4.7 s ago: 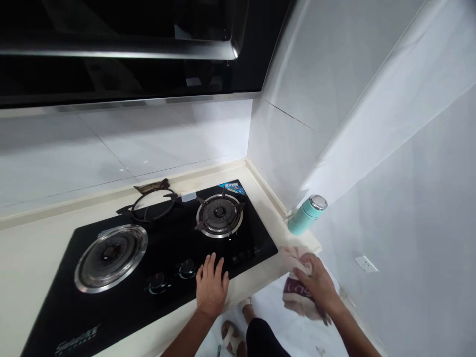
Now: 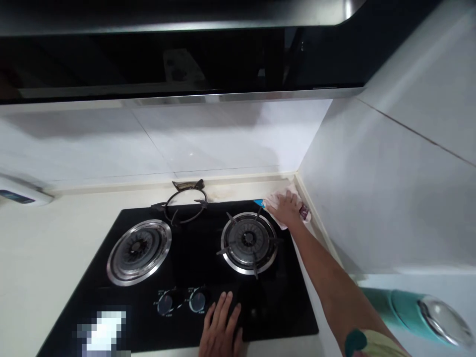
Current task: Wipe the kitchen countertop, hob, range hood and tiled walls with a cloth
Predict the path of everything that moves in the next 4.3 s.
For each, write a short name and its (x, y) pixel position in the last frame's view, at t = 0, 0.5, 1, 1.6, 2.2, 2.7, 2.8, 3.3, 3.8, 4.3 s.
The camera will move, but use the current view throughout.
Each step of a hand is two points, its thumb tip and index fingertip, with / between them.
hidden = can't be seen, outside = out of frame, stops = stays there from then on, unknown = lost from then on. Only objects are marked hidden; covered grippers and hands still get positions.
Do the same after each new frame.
pale pink cloth with purple stripe: (287, 208) (300, 239) (311, 279) outside (299, 292) (318, 335) (348, 351) outside (292, 326) (304, 282)
left hand: (233, 323)/(239, 305) (236, 321)/(240, 302) (238, 318)/(241, 299) (240, 318)/(241, 299) (239, 325)/(238, 302) (220, 352)/(224, 332) (222, 352)/(225, 331) outside/(222, 336) outside/(186, 353) outside/(184, 342)
right hand: (268, 206)/(279, 195) (281, 235)/(293, 224) (287, 273)/(304, 258) outside/(317, 356) (273, 292)/(275, 271) (294, 334)/(300, 306) (318, 337)/(324, 312) outside/(223, 352) (302, 310)/(295, 286) (279, 277)/(285, 257)

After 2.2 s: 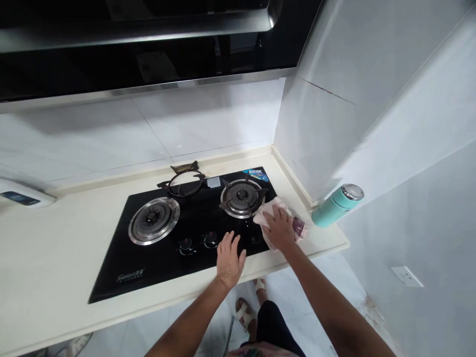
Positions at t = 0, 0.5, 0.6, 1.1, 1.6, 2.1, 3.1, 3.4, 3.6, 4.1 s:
pale pink cloth with purple stripe: (281, 223) (297, 246) (316, 249) (249, 283) (278, 239) (284, 218) (293, 246) (241, 274) (242, 276) (311, 254)
left hand: (241, 250)/(239, 237) (230, 269)/(231, 256) (232, 268)/(232, 256) (230, 273)/(230, 256) (202, 281)/(206, 271) (201, 278)/(202, 269) stops
right hand: (263, 227)/(263, 215) (282, 250)/(284, 233) (297, 248)/(300, 233) (235, 287)/(233, 273) (282, 225)/(277, 217) (267, 219)/(270, 206) (280, 242)/(283, 230) (229, 287)/(227, 275) (230, 291)/(228, 279) (303, 248)/(306, 246)

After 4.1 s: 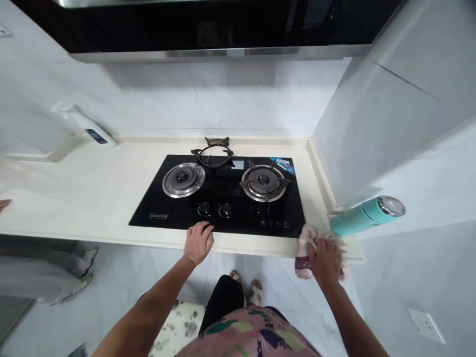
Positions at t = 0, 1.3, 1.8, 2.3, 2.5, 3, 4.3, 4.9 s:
pale pink cloth with purple stripe: (317, 253) (243, 212) (243, 210) (260, 147) (273, 138) (264, 160) (215, 182) (225, 187)
left hand: (210, 235)/(213, 228) (170, 228)/(175, 226) (173, 216)/(178, 215) stops
right hand: (310, 245)/(313, 244) (237, 205)/(234, 203) (234, 203)/(234, 199) (262, 138)/(282, 129) (273, 134)/(286, 126) (256, 159)/(263, 156) (204, 190)/(209, 179) (216, 190)/(230, 182)

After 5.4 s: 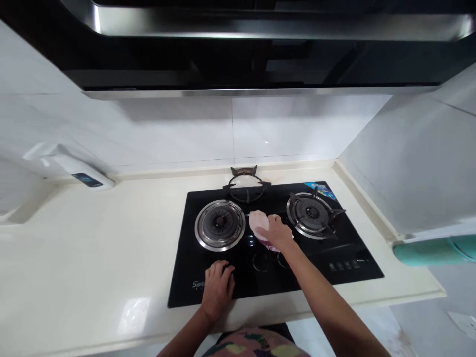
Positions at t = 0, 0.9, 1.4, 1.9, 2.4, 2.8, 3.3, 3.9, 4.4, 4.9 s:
pale pink cloth with purple stripe: (266, 229) (274, 235) (299, 248) (327, 327) (379, 315) (319, 262) (329, 303) (362, 295) (231, 320) (321, 280)
right hand: (258, 230)/(267, 221) (274, 234)/(280, 220) (302, 242)/(308, 241) (335, 322)/(336, 312) (380, 298)/(381, 301) (310, 251)/(311, 239) (316, 281)/(302, 272) (358, 283)/(366, 277) (236, 315)/(235, 295) (320, 266)/(328, 256)

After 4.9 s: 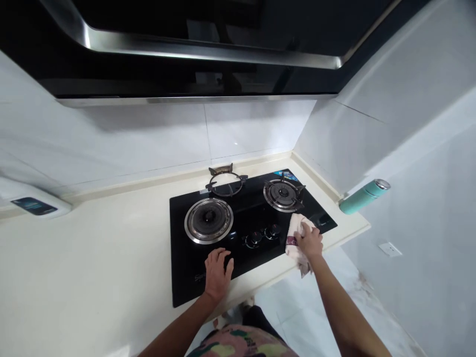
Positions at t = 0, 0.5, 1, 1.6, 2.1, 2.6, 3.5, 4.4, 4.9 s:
pale pink cloth with purple stripe: (300, 242) (292, 244) (265, 217) (257, 197) (239, 232) (256, 214) (254, 211) (242, 220) (253, 268)
left hand: (230, 259)/(230, 254) (230, 259)/(230, 256) (230, 259)/(230, 258) (229, 260)/(230, 259) (227, 262)/(221, 250) (228, 262)/(224, 252) (229, 261)/(228, 255) (229, 263)/(221, 250) (220, 262)/(217, 251)
right hand: (297, 231)/(301, 223) (290, 234)/(286, 226) (258, 215)/(250, 211) (254, 194)/(251, 188) (237, 241)/(231, 230) (256, 219)/(254, 207) (260, 223)/(254, 214) (236, 233)/(237, 222) (262, 285)/(254, 272)

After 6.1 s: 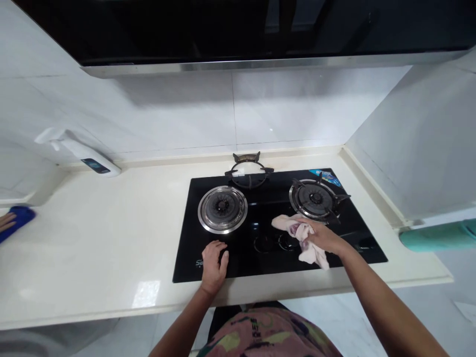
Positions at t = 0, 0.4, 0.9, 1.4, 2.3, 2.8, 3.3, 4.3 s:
pale pink cloth with purple stripe: (289, 225) (269, 212) (302, 239) (301, 240) (316, 260) (265, 279) (335, 290) (206, 272)
left hand: (225, 253)/(227, 247) (225, 252)/(227, 248) (225, 251)/(227, 248) (225, 252)/(228, 249) (231, 253)/(233, 251) (232, 254)/(234, 249) (206, 255)/(211, 252) (191, 265)/(199, 248)

